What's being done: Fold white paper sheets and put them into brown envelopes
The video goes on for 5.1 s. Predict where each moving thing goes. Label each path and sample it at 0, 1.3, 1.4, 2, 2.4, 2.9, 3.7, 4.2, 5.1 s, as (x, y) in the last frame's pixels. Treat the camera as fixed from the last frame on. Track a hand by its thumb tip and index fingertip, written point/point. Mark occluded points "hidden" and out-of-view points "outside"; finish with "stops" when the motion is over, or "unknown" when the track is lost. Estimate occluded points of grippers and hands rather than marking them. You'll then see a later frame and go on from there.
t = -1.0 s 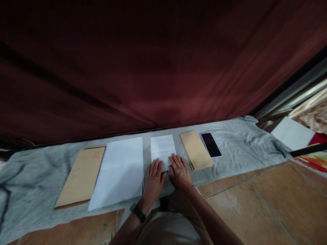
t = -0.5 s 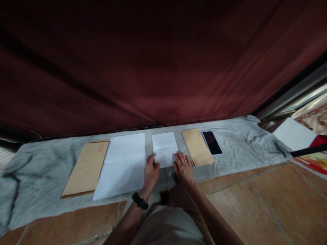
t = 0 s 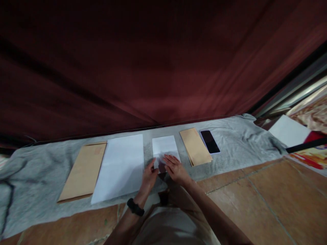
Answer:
left hand: (158, 169)/(157, 159) (158, 167)/(157, 164) (158, 169)/(157, 165) (175, 161)/(175, 152) (163, 172)/(164, 161) (157, 167)/(159, 165) (155, 160)/(155, 163) (153, 153)/(154, 155) (155, 150)/(154, 152)
right hand: (167, 168)/(162, 159) (178, 170)/(171, 164) (179, 169)/(171, 166) (179, 170)/(171, 166) (178, 170)/(172, 165) (178, 164)/(174, 161) (178, 155)/(176, 157) (177, 148)/(176, 154) (176, 146)/(176, 150)

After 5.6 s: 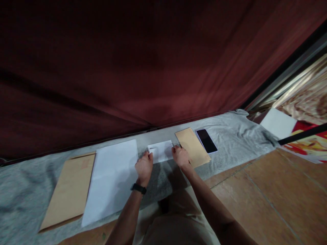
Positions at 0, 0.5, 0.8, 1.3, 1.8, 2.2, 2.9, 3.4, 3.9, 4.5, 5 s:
left hand: (151, 154)/(149, 157) (150, 153)/(147, 153) (150, 151)/(147, 152) (150, 150)/(147, 152) (150, 150)/(147, 151) (150, 150)/(147, 151) (161, 167)/(161, 159) (161, 172)/(161, 161) (164, 159)/(163, 149) (156, 159)/(151, 151) unknown
right hand: (173, 149)/(174, 151) (172, 147)/(175, 148) (172, 146)/(175, 147) (172, 145)/(175, 146) (172, 146)/(174, 146) (160, 162)/(160, 155) (163, 161)/(162, 153) (162, 158)/(160, 151) (168, 157)/(166, 149) (170, 156)/(170, 147) (171, 156)/(170, 147)

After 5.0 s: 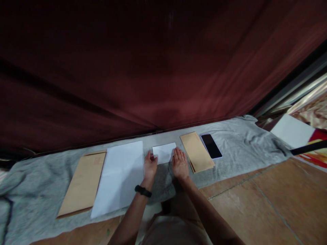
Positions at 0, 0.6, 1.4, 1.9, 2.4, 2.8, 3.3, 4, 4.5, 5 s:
folded white paper sheet: (165, 154) (169, 153) (165, 169) (164, 178) (169, 169) stops
right hand: (174, 159)/(174, 150) (178, 158)/(178, 150) (169, 187)/(165, 174) (175, 170)/(175, 171) (180, 171)/(181, 172) (181, 170)/(180, 173) (173, 184)/(169, 174) (179, 187)/(177, 174) (177, 176)/(177, 165) (177, 174)/(175, 163)

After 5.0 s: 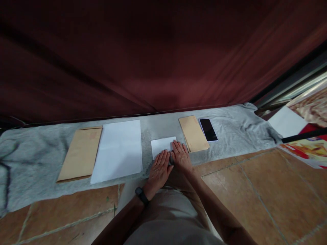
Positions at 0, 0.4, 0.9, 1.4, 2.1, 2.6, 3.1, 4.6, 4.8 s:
folded white paper sheet: (164, 148) (164, 148) (164, 147) (164, 148) (165, 147) (171, 142) (165, 147) stops
left hand: (171, 166)/(170, 154) (164, 155)/(162, 145) (162, 155)/(160, 144) (153, 157)/(154, 145) (158, 151)/(156, 146) (160, 151)/(157, 147) (155, 153)/(150, 142) (163, 166)/(162, 154) (164, 157)/(160, 146)
right hand: (172, 152)/(172, 143) (172, 154)/(172, 144) (170, 153)/(172, 143) (178, 154)/(173, 144) (169, 157)/(169, 146) (177, 144)/(174, 142) unknown

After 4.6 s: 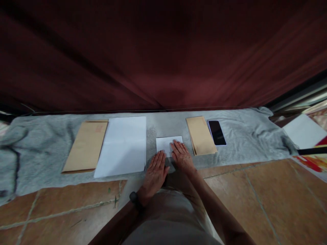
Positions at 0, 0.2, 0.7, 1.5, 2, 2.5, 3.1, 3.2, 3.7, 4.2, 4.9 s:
left hand: (167, 167)/(166, 154) (168, 157)/(165, 146) (167, 153)/(167, 143) (169, 156)/(169, 145) (169, 167)/(170, 155) (172, 170)/(170, 155) (169, 172)/(166, 157) (173, 171)/(171, 155) (172, 171)/(170, 157) (171, 172)/(169, 161) (173, 169)/(172, 156)
right hand: (173, 153)/(170, 144) (172, 154)/(170, 144) (173, 152)/(171, 143) (174, 149)/(176, 139) (174, 149)/(176, 139) (173, 152)/(177, 141) (180, 152)/(178, 143) (179, 153)/(178, 143) (174, 157)/(171, 149) (160, 157)/(156, 151) (176, 150)/(173, 141)

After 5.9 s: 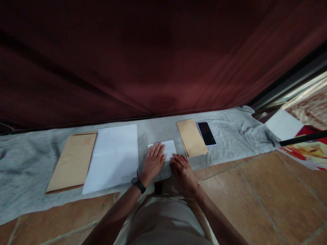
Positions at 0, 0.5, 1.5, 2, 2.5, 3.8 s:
left hand: (164, 156)/(165, 147) (159, 161)/(157, 150) (152, 157)/(148, 149) (154, 159)/(153, 154) (155, 156)/(155, 153) (152, 158)/(148, 148)
right hand: (175, 166)/(170, 160) (172, 157)/(169, 149) (166, 159)/(169, 146) (161, 165)/(160, 153) (170, 150)/(163, 146) (174, 156)/(173, 150)

